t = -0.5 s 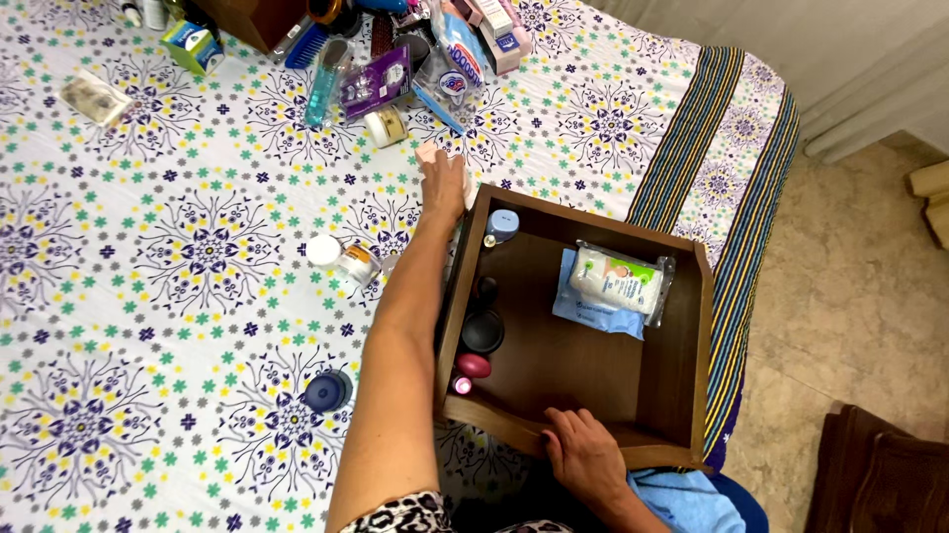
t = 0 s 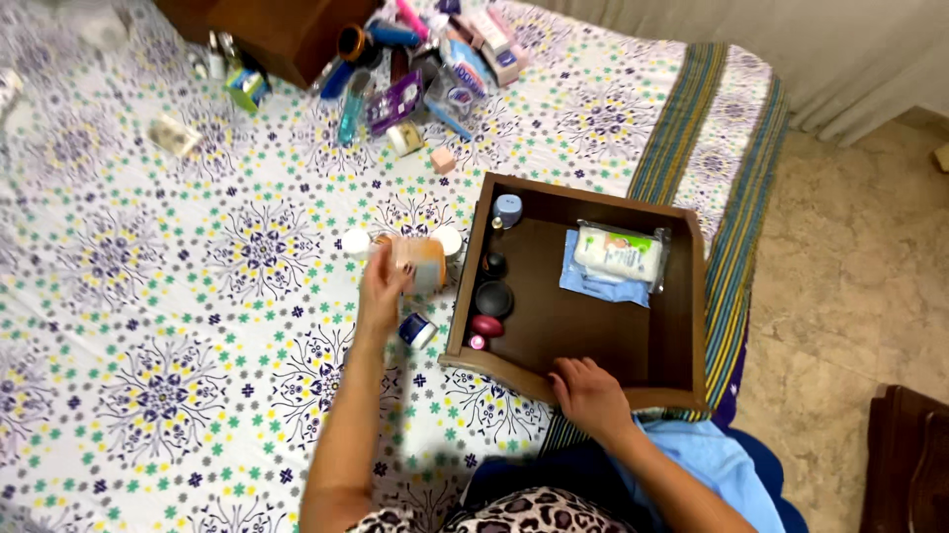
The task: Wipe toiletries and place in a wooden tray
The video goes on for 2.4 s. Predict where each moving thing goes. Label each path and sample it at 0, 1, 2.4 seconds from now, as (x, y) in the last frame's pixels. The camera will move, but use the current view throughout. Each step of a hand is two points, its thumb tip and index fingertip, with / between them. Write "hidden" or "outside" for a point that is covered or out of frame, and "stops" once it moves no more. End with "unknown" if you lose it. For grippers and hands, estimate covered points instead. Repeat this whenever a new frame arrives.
translucent orange plastic jar: (418, 264) (709, 467) (707, 451)
light blue cloth: (709, 468) (681, 462) (677, 434)
left hand: (422, 269)/(403, 239) (698, 423)/(730, 440) (729, 455)/(727, 436)
right hand: (553, 376)/(557, 365) (703, 470)/(717, 444) (729, 407)/(723, 385)

